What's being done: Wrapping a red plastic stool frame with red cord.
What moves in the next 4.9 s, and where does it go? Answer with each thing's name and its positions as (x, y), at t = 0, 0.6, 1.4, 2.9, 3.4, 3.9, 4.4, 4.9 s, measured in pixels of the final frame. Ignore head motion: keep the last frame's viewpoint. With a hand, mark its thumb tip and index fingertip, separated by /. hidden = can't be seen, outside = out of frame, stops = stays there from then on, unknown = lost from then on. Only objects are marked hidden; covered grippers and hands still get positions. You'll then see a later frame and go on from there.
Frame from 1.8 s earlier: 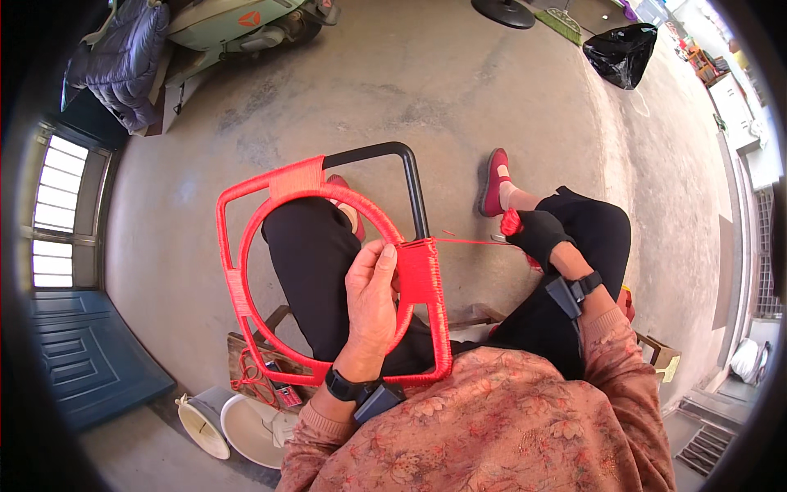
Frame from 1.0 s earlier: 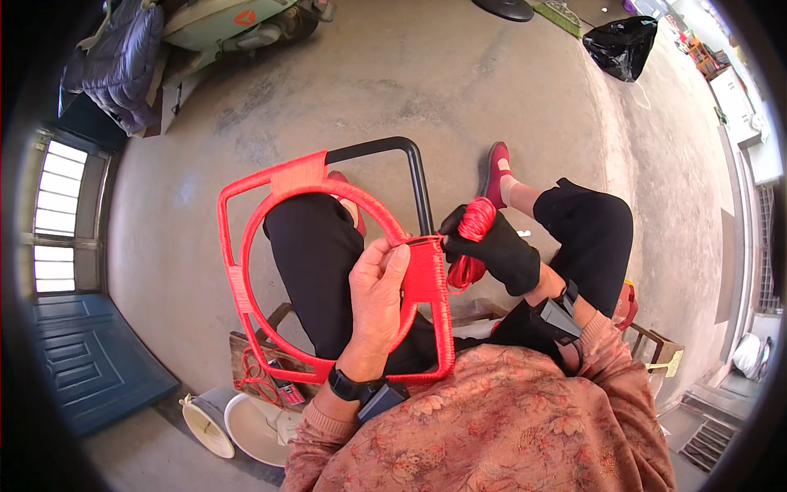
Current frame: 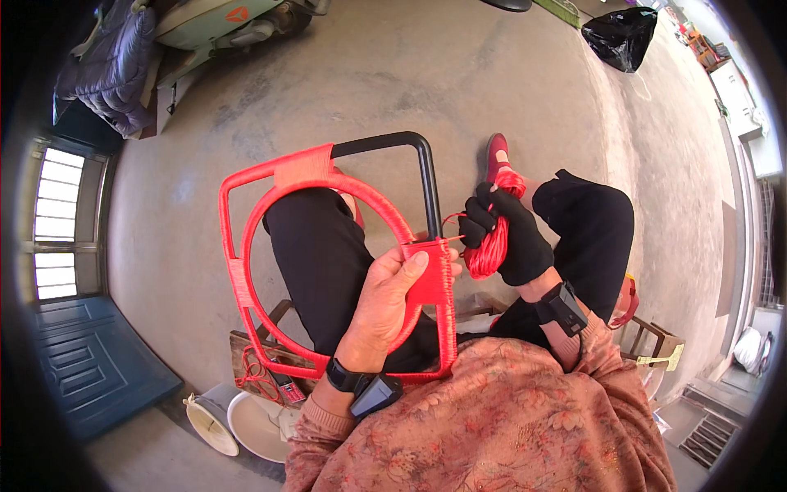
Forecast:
bundle of red cord: (494, 229) (489, 195) (457, 173) (464, 180) (455, 165) (371, 227) (399, 235) (416, 234)
left hand: (423, 252)/(442, 246) (404, 251)/(400, 241) (404, 249)/(407, 243) (420, 256)/(417, 254) (406, 245)/(404, 234) (401, 254)/(399, 231) (398, 242)/(407, 232) (399, 242)/(417, 236)
right hand: (501, 190)/(496, 206) (471, 163)/(464, 170) (429, 170)/(428, 167) (437, 173)/(436, 167) (449, 178)/(452, 165) (459, 232)/(456, 211) (459, 240)/(450, 224) (474, 229)/(466, 229)

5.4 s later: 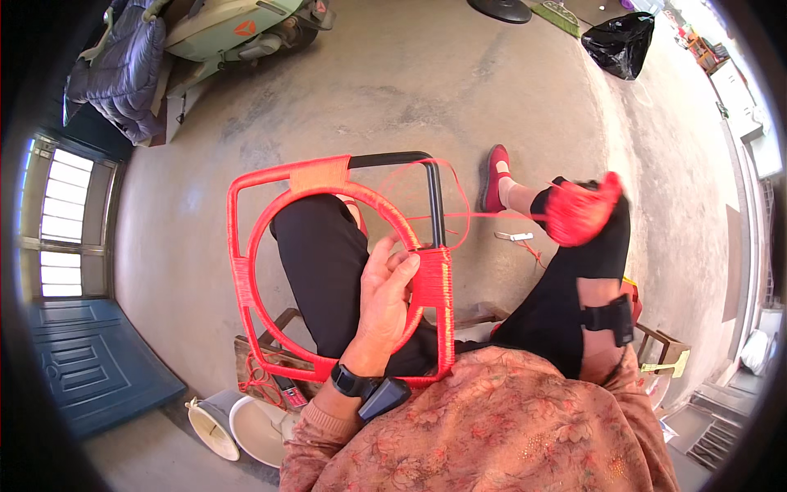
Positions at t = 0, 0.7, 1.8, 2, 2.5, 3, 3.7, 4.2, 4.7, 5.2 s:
bundle of red cord: (580, 210) (632, 248) (495, 239) (503, 239) (490, 253) (489, 255) (483, 249) (474, 242) (471, 245) (450, 243)
left hand: (414, 254)/(408, 229) (415, 255)/(413, 241) (416, 258)/(416, 251) (420, 257)/(425, 252) (437, 251)/(449, 250) (446, 252)/(452, 247) stops
right hand: (601, 193)/(593, 200) (636, 217)/(635, 201) (473, 249)/(471, 236) (479, 242)/(478, 232) (487, 213)/(472, 221) (475, 229)/(474, 237) (456, 250)/(465, 234) (453, 256)/(456, 235) (455, 258)/(456, 238) (456, 252)/(453, 234)

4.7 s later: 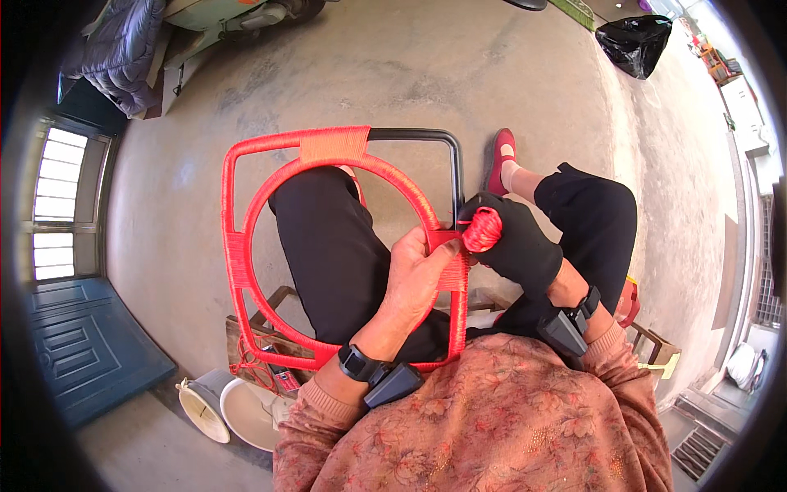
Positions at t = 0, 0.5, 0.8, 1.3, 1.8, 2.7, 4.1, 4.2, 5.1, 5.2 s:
stool frame wrapped in red cord: (342, 248) (341, 249) (340, 250) (342, 250) (341, 247) (333, 250) (351, 259) (348, 259) (354, 259) (355, 258)
bundle of red cord: (482, 231) (461, 228) (454, 241) (474, 255) (528, 251) (682, 250) hidden hidden (526, 252) (527, 249)
left hand: (456, 238)/(460, 229) (456, 236)/(459, 228) (452, 238)/(458, 227) (443, 226)/(457, 230) (445, 225)/(455, 232) (440, 239)/(439, 230) (408, 243)/(416, 233) (407, 247)/(408, 235) (426, 252)/(428, 243) (427, 251)/(429, 242)
right hand: (465, 244)/(467, 223) (466, 237)/(465, 219) (469, 239)/(460, 224) (476, 251)/(469, 233) (527, 223)/(524, 224) (706, 240)/(693, 231) (436, 292)/(420, 250) (429, 282)/(412, 234) (521, 268)/(516, 255) (523, 267)/(519, 255)

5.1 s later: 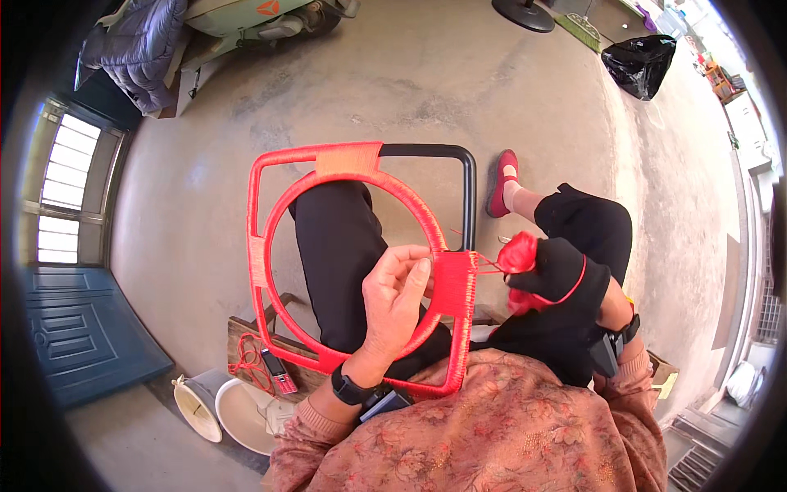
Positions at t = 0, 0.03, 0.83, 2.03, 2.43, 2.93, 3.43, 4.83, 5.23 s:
stool frame wrapped in red cord: (358, 264) (358, 263) (368, 262) (372, 260) (366, 257) (367, 256) (366, 255) (349, 259) (297, 281)
bundle of red cord: (521, 267) (523, 264) (494, 176) (508, 195) (639, 221) (659, 254) (522, 259) (541, 250) (487, 323)
left hand: (426, 262)/(428, 254) (427, 261)/(429, 252) (436, 259)/(436, 248) (442, 258)/(442, 255) (437, 252)/(439, 248) (435, 249)/(440, 249) (433, 248)/(443, 252) (412, 256)/(420, 230) (267, 343)/(322, 270)
right hand: (516, 282)/(512, 269) (519, 281)/(515, 270) (467, 164)/(466, 143) (489, 176)/(485, 154) (653, 189)/(639, 179) (675, 231)/(669, 229) (506, 246)/(493, 244) (556, 217)/(533, 210) (489, 336)/(462, 311)

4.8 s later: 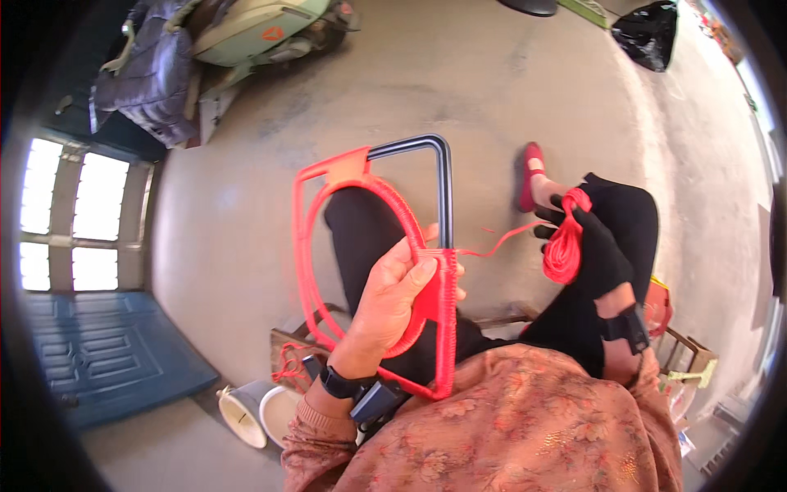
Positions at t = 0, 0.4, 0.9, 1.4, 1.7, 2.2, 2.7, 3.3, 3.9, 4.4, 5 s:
stool frame wrapped in red cord: (371, 264) (321, 289) (363, 280) (372, 267) (367, 267) (370, 266) (367, 268) (366, 267) (366, 266) (377, 267) (368, 265)
bundle of red cord: (566, 240) (513, 319) (544, 233) (451, 156) (439, 202) (578, 193) (609, 245) (502, 235) (659, 220) (688, 226) (445, 213)
left hand: (429, 258)/(438, 231) (294, 345)/(346, 277) (446, 262)/(450, 250) (441, 235)/(429, 213) (454, 240)/(453, 219) (467, 249)/(463, 236) (458, 242)/(452, 227) (459, 245)/(453, 234) (455, 243)/(444, 232) (475, 256)/(465, 245) (449, 233)/(432, 215)
right hand: (577, 205)/(555, 200) (514, 332)/(488, 308) (545, 221)/(543, 193) (462, 222)/(442, 206) (482, 203)/(481, 174) (617, 180)/(593, 163) (616, 221)/(603, 206) (474, 231)/(477, 230) (676, 188)/(656, 184) (703, 198)/(691, 202) (468, 237)/(456, 216)

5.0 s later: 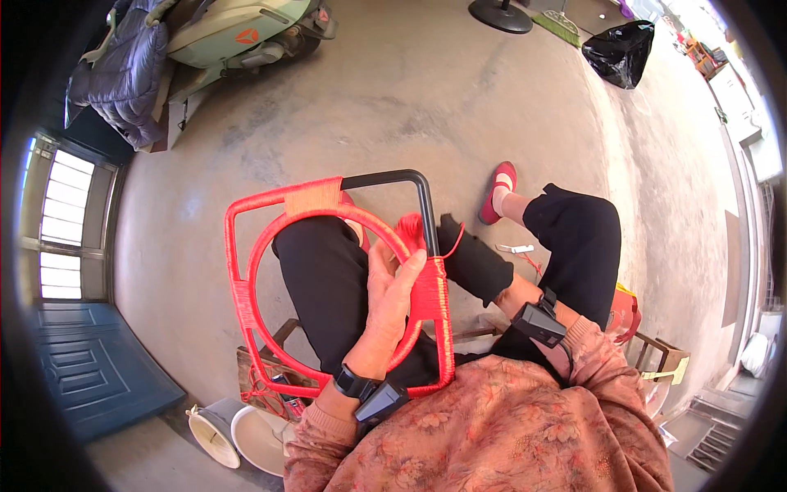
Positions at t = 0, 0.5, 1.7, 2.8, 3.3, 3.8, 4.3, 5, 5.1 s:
bundle of red cord: (412, 231) (413, 222) (497, 265) (667, 248) (472, 178) (446, 178) (436, 194) (561, 258) (609, 265)
left hand: (420, 253)/(401, 235) (426, 257)/(414, 228) (422, 258)/(419, 247) (393, 266)/(390, 266) (427, 257)/(411, 231) (420, 254)/(403, 225) (431, 259)/(431, 246) (431, 266)/(425, 262) (430, 268)/(423, 263)
right hand: (435, 255)/(423, 234) (407, 242)/(408, 204) (504, 225)/(492, 232) (684, 225)/(667, 218) (446, 227)/(433, 215) (424, 238)/(419, 235) (428, 216)/(414, 206) (575, 269)/(573, 246) (640, 262)/(625, 246)

